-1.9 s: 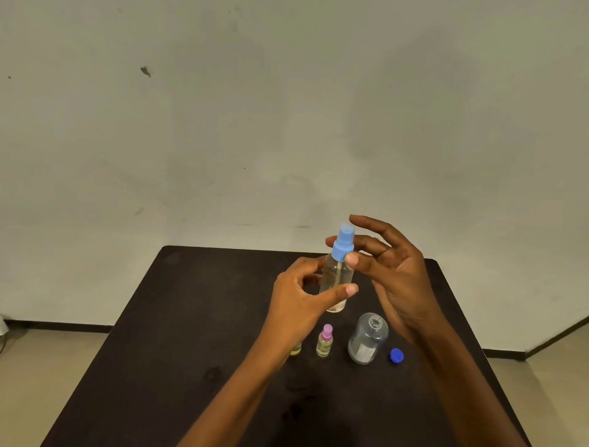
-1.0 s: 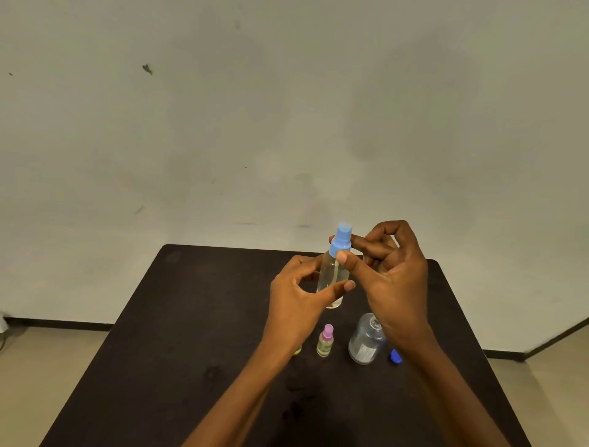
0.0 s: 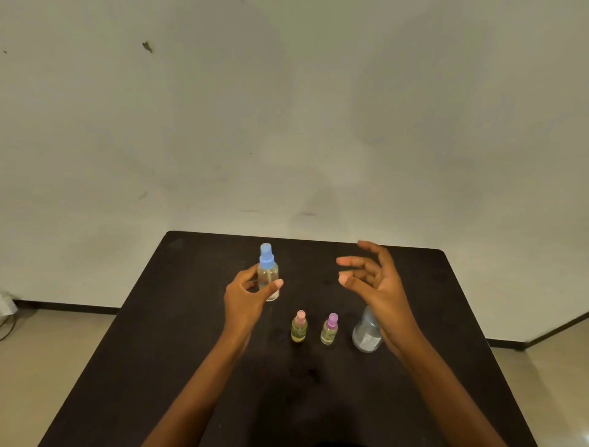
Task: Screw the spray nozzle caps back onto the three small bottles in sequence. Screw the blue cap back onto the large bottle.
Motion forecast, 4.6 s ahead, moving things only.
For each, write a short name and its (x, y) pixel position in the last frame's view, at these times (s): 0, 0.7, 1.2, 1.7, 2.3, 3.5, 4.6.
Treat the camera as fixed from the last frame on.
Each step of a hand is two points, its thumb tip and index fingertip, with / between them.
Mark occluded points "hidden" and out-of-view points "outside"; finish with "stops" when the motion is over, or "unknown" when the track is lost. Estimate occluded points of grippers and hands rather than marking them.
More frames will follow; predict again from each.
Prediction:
small clear spray bottle: (268, 281) (272, 324) stops
light blue spray nozzle cap: (266, 255) (272, 312) stops
dark blue screw cap: (401, 345) (401, 345) (401, 345) (399, 344) (414, 296) (387, 308) (387, 308)
left hand: (281, 282)/(266, 263) (278, 330)/(273, 315) (274, 316)/(249, 288) (385, 327)/(376, 292) (385, 328)/(379, 299) (384, 320)/(377, 306) (384, 321)/(377, 303)
right hand: (339, 277)/(354, 243) (369, 299)/(367, 290) (417, 299)/(416, 290) (397, 351)/(390, 334) (406, 296)/(412, 294) (381, 315)/(384, 297) (381, 315)/(385, 302)

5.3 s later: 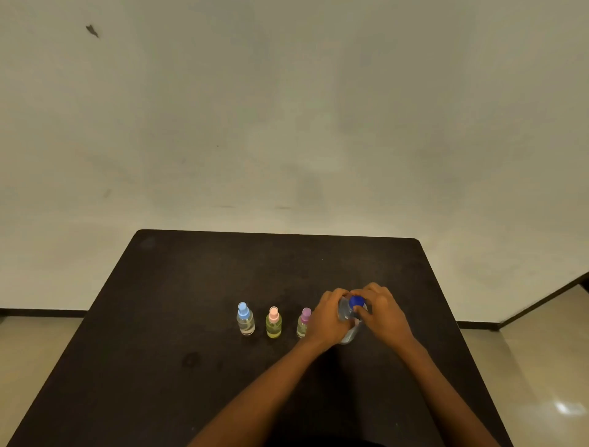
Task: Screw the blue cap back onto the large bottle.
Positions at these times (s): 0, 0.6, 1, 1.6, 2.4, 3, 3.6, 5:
right hand: (354, 307)/(350, 292) (342, 308)/(358, 283) (350, 304)/(356, 298) (346, 301)/(353, 286) (350, 299)/(355, 279) (346, 290)/(354, 284) (351, 304)/(352, 296) (344, 291)/(359, 297)

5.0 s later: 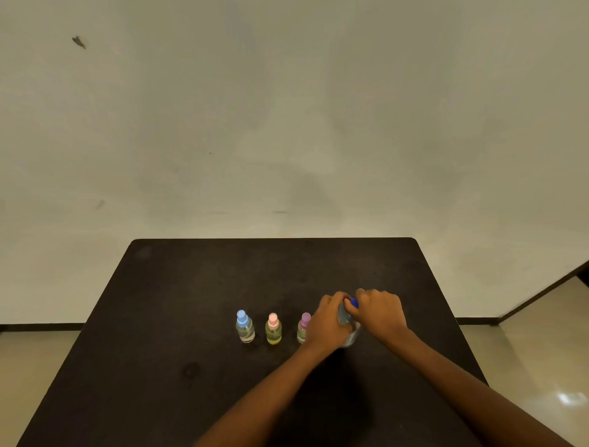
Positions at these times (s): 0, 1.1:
right hand: (343, 294)/(358, 300) (348, 306)/(354, 300)

